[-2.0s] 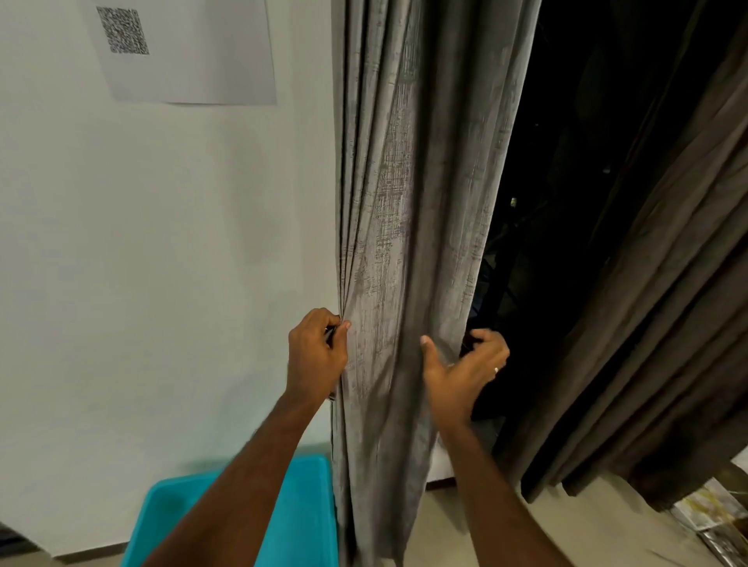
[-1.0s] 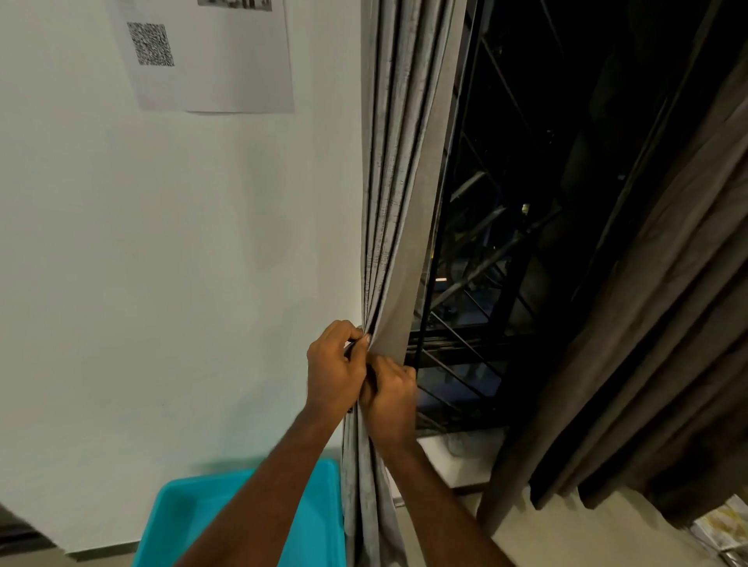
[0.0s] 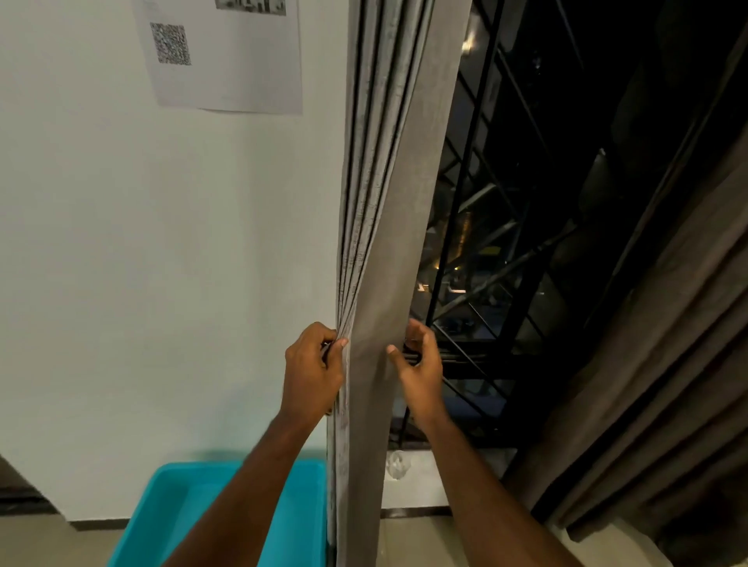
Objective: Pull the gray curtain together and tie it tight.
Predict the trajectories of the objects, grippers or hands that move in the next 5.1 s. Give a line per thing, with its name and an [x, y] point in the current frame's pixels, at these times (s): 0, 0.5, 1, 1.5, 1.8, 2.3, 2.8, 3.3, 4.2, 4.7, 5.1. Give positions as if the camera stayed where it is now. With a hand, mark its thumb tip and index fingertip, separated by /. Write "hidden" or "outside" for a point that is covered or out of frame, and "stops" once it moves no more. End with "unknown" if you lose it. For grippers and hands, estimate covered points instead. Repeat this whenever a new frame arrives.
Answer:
gray curtain: [378, 269] [384, 270] [387, 270] [388, 273] [385, 276] [363, 275] [375, 270] [375, 271] [375, 278] [370, 275] [361, 275]
left hand: [340, 338]/[335, 347] [348, 337]/[342, 341] [337, 335]/[335, 342] [360, 341]/[358, 348] [367, 337]/[355, 346] [330, 342]/[325, 345] [334, 338]/[329, 342] [338, 338]/[332, 344] [344, 343]/[334, 349] [350, 342]/[346, 345] [347, 339]/[338, 343]
right hand: [388, 348]/[405, 323] [402, 334]/[426, 309] [409, 343]/[414, 351] [371, 355]/[366, 358] [357, 371]/[351, 364] [379, 335]/[385, 321] [404, 354]/[395, 342] [375, 357]/[382, 360] [385, 346]/[408, 322] [358, 372]/[359, 379] [338, 373]/[334, 367]

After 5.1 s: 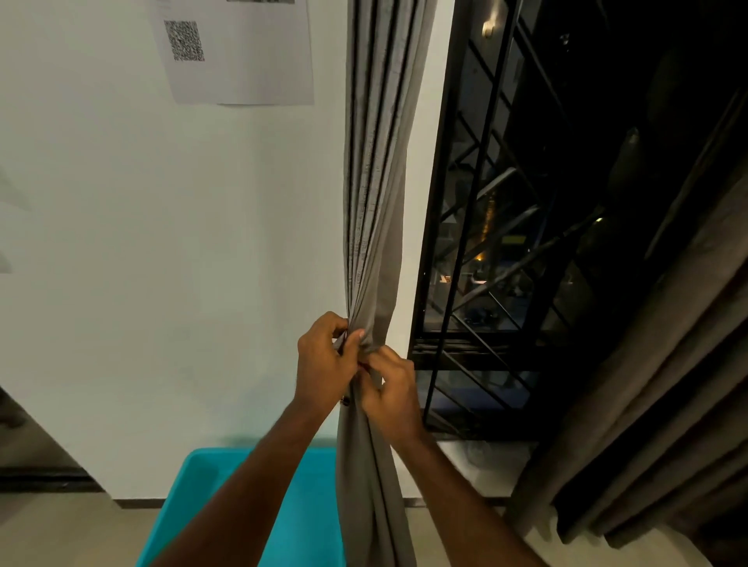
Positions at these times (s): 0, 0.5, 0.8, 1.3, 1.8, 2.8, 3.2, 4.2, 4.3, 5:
gray curtain: [374, 264] [374, 263] [374, 261] [376, 261] [374, 261] [375, 257] [378, 259] [381, 266] [389, 267] [397, 258]
gray fabric tieback: hidden [338, 401] [346, 399] [352, 406] [348, 400] [333, 364] [376, 335] [385, 327] [391, 327] [379, 307]
left hand: [361, 329]/[352, 333] [352, 328]/[344, 333] [358, 326]/[350, 330] [375, 324]/[363, 331] [361, 324]/[353, 326] [363, 309]/[333, 315] [359, 315]/[349, 317] [379, 312]/[375, 320] [385, 318]/[387, 327] [386, 326]/[378, 325]
right hand: [353, 363]/[349, 357] [400, 325]/[402, 328] [379, 343]/[378, 344] [361, 351]/[357, 344] [396, 335]/[383, 331] [397, 288]/[404, 310] [385, 307]/[369, 320] [379, 351]/[381, 346] [385, 338]/[388, 330] [384, 328]/[379, 307]

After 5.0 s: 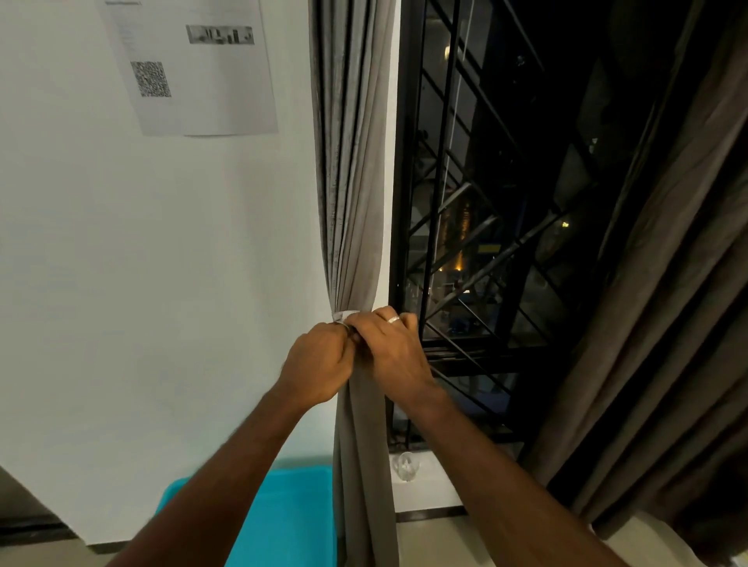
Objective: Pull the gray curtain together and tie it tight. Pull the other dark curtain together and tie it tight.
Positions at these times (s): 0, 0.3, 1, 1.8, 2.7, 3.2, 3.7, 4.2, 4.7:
gray curtain: [354, 271] [356, 272] outside stops
gray fabric tieback: [346, 318] [346, 337] [363, 341] [353, 314] [362, 311] [414, 291] hidden hidden hidden
dark brown curtain: [654, 316] [654, 316] [654, 316] [654, 316] [654, 316] [654, 316] [654, 316] [654, 316] outside
left hand: [356, 336]/[349, 336] [354, 344]/[348, 333] [357, 332]/[363, 341] [328, 266]/[331, 293] [331, 261]/[326, 276] [503, 192]/[484, 202] outside outside outside
right hand: [354, 339]/[348, 319] [352, 342]/[349, 332] [360, 338]/[371, 361] [361, 333]/[365, 351] [379, 340]/[390, 336] [550, 238]/[544, 226] outside outside outside

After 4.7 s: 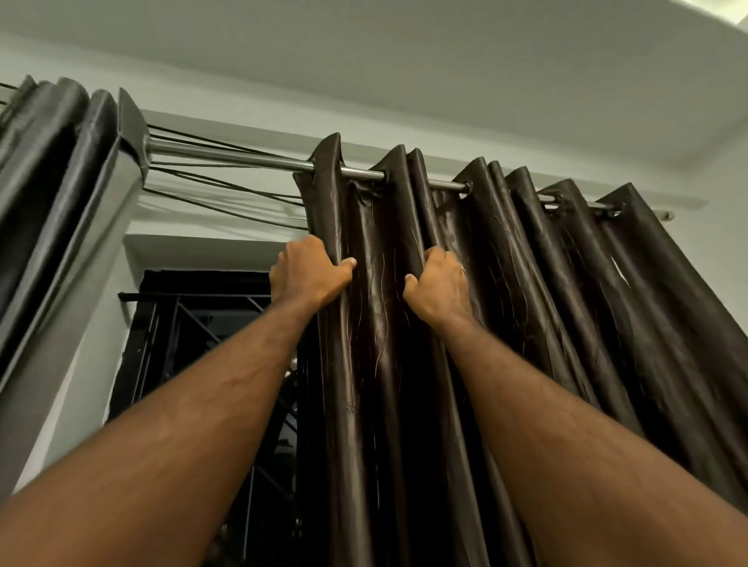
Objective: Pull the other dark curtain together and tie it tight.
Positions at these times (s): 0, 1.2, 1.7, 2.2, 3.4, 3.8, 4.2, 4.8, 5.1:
dark brown curtain: [392, 397] [372, 404] [393, 408] [353, 405] [390, 400] [387, 396] [338, 399] [366, 525] outside
left hand: [357, 257]/[326, 262] [329, 258]/[328, 279] [331, 267]/[332, 265] [317, 264]/[319, 263] [323, 271]/[327, 267] [325, 273]/[323, 265] [322, 278]/[327, 281] [342, 407]/[341, 410] [335, 550]/[327, 531]
right hand: [408, 274]/[428, 253] [336, 267]/[326, 277] [415, 244]/[431, 234] [334, 244]/[334, 252] [425, 267]/[464, 247] [435, 261]/[435, 262] [339, 246]/[349, 267] [350, 390]/[349, 377] [351, 539]/[348, 506]

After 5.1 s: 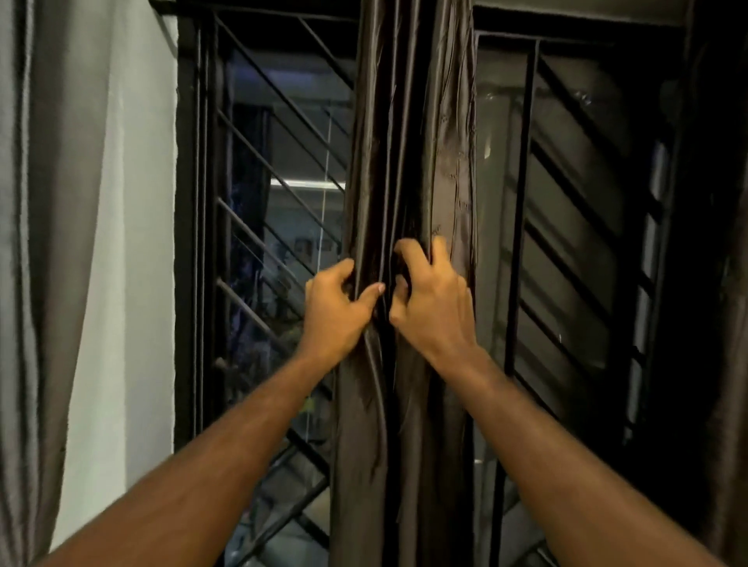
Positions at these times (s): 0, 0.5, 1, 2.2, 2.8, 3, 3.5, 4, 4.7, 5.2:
dark brown curtain: [403, 339] [386, 339] [348, 345] [402, 327] [428, 328] [425, 331] [421, 327] [405, 325] [399, 322] [396, 313]
left hand: [382, 283]/[377, 269] [326, 290]/[331, 299] [292, 300]/[281, 290] [367, 331]/[361, 354] [385, 323]/[370, 357] [368, 327]/[356, 356] [384, 323]/[370, 360] [360, 323]/[342, 352] [362, 321]/[355, 338] [386, 299]/[365, 322]
right hand: [399, 277]/[400, 249] [422, 328]/[403, 316] [363, 325]/[381, 306] [386, 349]/[389, 366] [399, 369]/[399, 372] [415, 365]/[459, 336] [393, 370]/[389, 376] [389, 375]/[394, 362] [399, 352]/[401, 339] [371, 364]/[361, 367]

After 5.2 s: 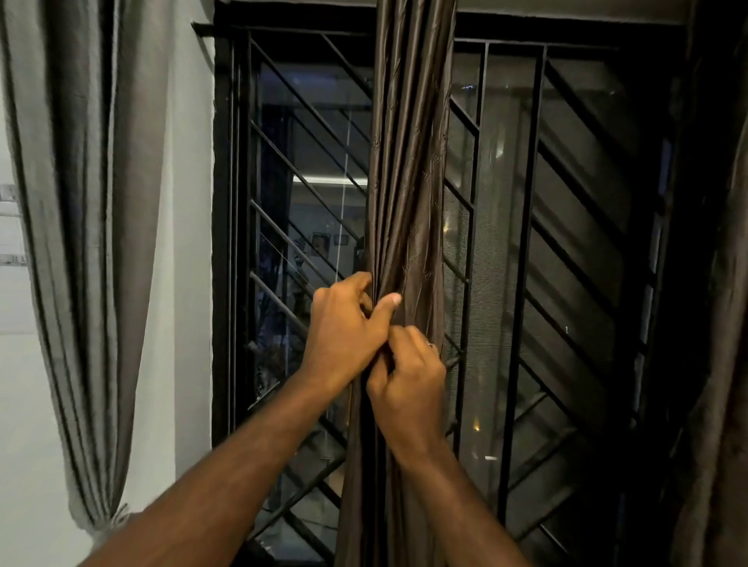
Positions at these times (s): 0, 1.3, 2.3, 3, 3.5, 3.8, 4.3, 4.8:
dark brown curtain: [406, 298] [395, 314] [413, 319] [402, 305] [390, 300] [382, 314] [392, 317] [391, 293]
left hand: [397, 286]/[379, 305] [371, 289]/[358, 290] [387, 289]/[375, 305] [383, 290]/[370, 301] [367, 283]/[356, 302] [357, 286]/[348, 304] [368, 288]/[359, 300] [385, 289]/[367, 306]
right hand: [384, 342]/[376, 344] [428, 309]/[433, 312] [429, 316]/[433, 307] [403, 310]/[407, 302] [356, 337]/[348, 317] [417, 295]/[431, 276] [416, 304]/[420, 294] [369, 339]/[362, 331]

